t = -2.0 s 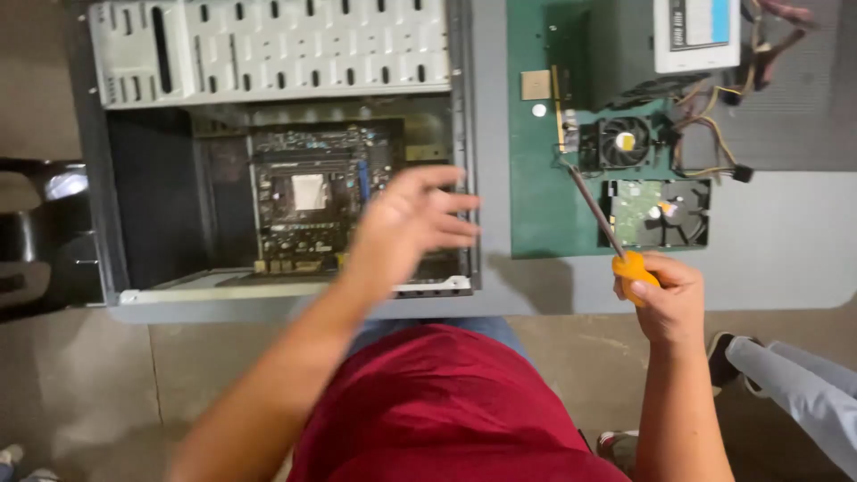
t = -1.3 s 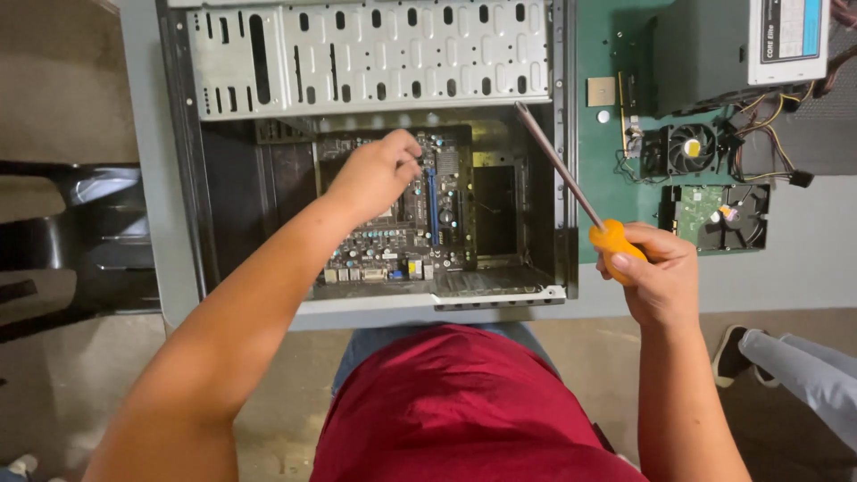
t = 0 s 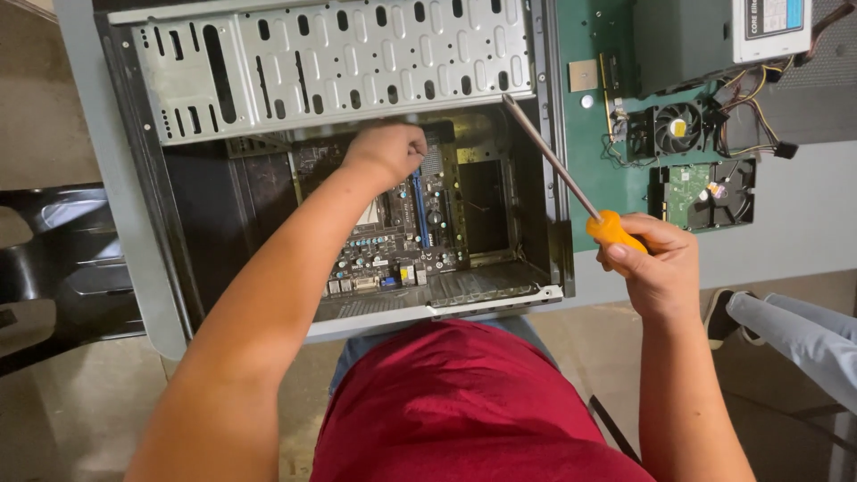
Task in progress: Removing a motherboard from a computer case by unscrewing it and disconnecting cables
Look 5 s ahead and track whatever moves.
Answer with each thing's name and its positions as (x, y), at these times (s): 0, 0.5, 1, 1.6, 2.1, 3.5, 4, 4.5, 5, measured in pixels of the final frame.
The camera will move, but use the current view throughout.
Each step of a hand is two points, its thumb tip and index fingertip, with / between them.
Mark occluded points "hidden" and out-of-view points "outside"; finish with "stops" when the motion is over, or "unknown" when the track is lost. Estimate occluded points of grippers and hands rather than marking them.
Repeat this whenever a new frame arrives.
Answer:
orange-handled screwdriver: (593, 212) (607, 218) (610, 213) (609, 207) (605, 208) (583, 195) stops
left hand: (415, 153)/(425, 159) (418, 136)/(411, 159) (401, 163)/(408, 149) (402, 153)/(404, 157) (400, 155)/(407, 150) (395, 165)/(409, 167) (418, 162)/(426, 162) (397, 160)/(420, 148) (402, 164)/(423, 146)
right hand: (609, 249)/(604, 227) (623, 257)/(619, 235) (628, 256)/(623, 232) (630, 252)/(623, 227) (625, 254)/(619, 229) (586, 225)/(597, 220) stops

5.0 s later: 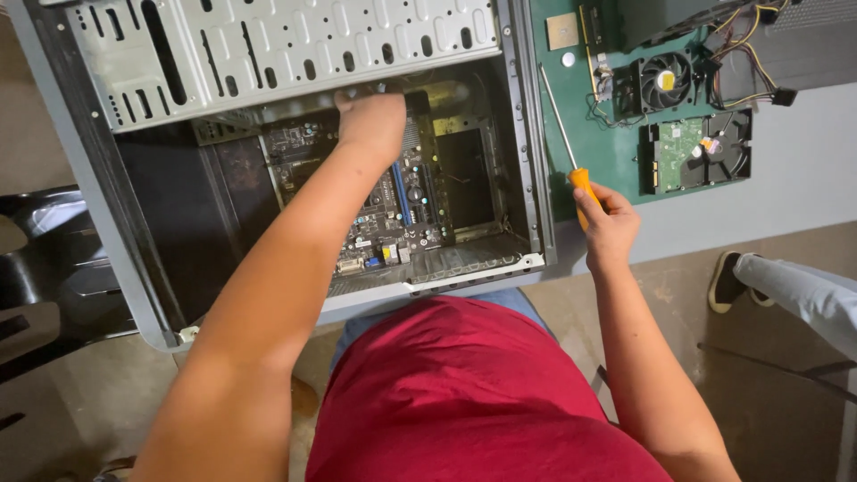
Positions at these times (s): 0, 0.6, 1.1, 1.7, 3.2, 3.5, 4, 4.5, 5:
orange-handled screwdriver: (572, 157) (577, 153) (589, 150) (706, 149) (440, 144) (438, 147) (430, 145) stops
left hand: (375, 139)/(397, 119) (379, 141)/(390, 101) (386, 144)/(388, 121) (374, 123)/(376, 137) (260, 137)/(283, 118) stops
right hand: (579, 190)/(585, 184) (581, 184)/(591, 180) (596, 184)/(601, 176) (787, 244)/(800, 192) (471, 153)/(481, 137) (467, 157)/(477, 139) (457, 150)/(469, 134) (455, 148)/(464, 132) (455, 153)/(461, 136)

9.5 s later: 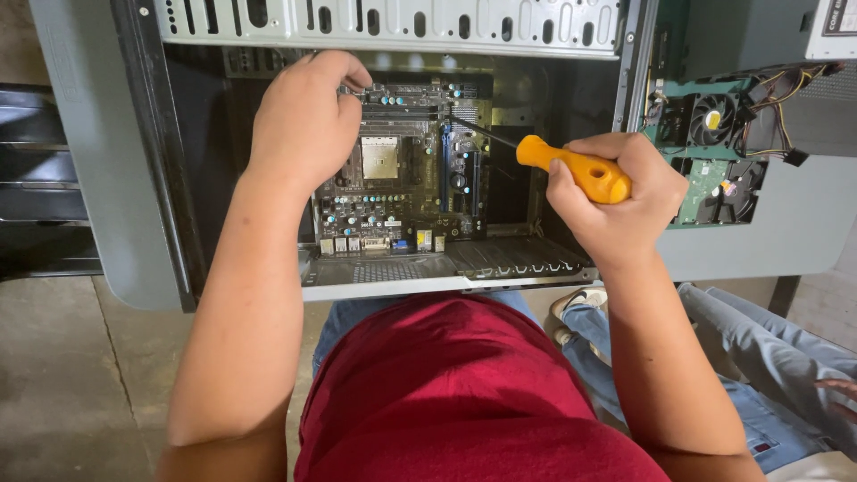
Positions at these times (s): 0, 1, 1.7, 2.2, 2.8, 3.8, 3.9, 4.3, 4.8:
orange-handled screwdriver: (533, 151) (525, 128) (504, 110) hidden hidden hidden (475, 102) (482, 113) (501, 105)
left hand: (337, 99)/(364, 85) (159, 111)/(121, 71) (188, 126)/(117, 69) (191, 131)/(119, 72) (194, 141)/(126, 78) (172, 141)/(117, 74) (170, 144)/(115, 76) stops
right hand: (562, 163)/(575, 149) (550, 140)/(560, 112) (514, 105)/(560, 99) (564, 108)/(498, 60) (552, 58)/(537, 85) (552, 56)/(523, 78) (537, 68)/(530, 83) (552, 63)/(530, 77) (533, 80)/(533, 91)

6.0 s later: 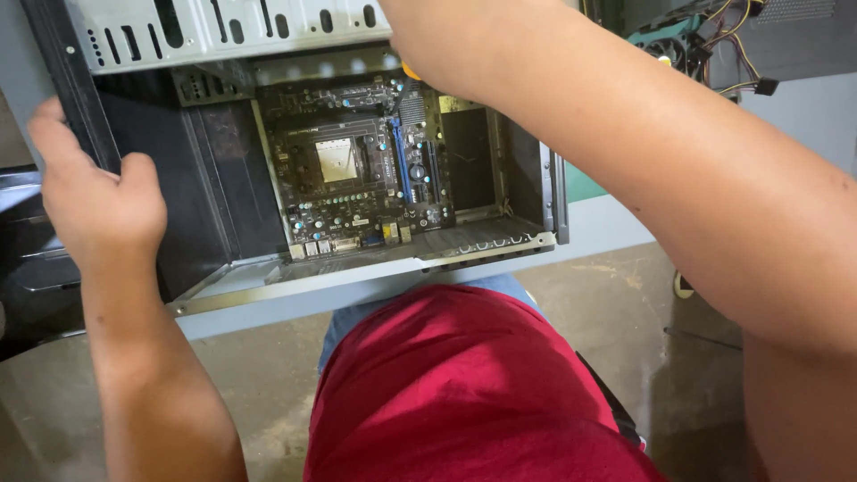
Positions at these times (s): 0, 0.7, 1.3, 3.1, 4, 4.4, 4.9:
orange-handled screwdriver: (410, 71) (398, 75) (408, 64) (398, 47) (434, 54) stops
left hand: (121, 172)/(63, 107) (119, 171)/(65, 109) (122, 172)/(74, 111) (366, 80)/(358, 77) (356, 75)/(343, 67) (351, 73)/(336, 54) (351, 72)/(336, 55)
right hand: (383, 42)/(399, 26) (436, 68)/(408, 72) (392, 54)/(427, 53) (391, 32)/outside (492, 55)/(451, 30) (492, 68)/(452, 48) (493, 64)/(457, 43)

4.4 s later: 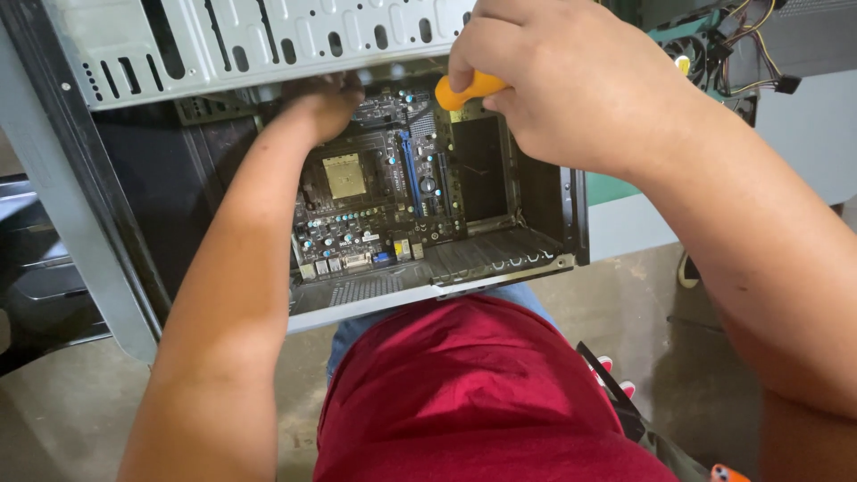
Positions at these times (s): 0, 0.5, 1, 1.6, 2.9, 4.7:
orange-handled screwdriver: (451, 92) (453, 90) (452, 93) (455, 89) (424, 101) (423, 107)
left hand: (358, 88)/(342, 66) (358, 87)/(342, 66) (358, 81)/(344, 66) (360, 76)/(344, 70) (361, 95)/(358, 86) (367, 93)/(355, 90)
right hand: (513, 96)/(472, 79) (514, 92)/(478, 74) (511, 97)/(477, 78) (517, 96)/(485, 70) (477, 65)/(478, 69) (466, 63)/(462, 71)

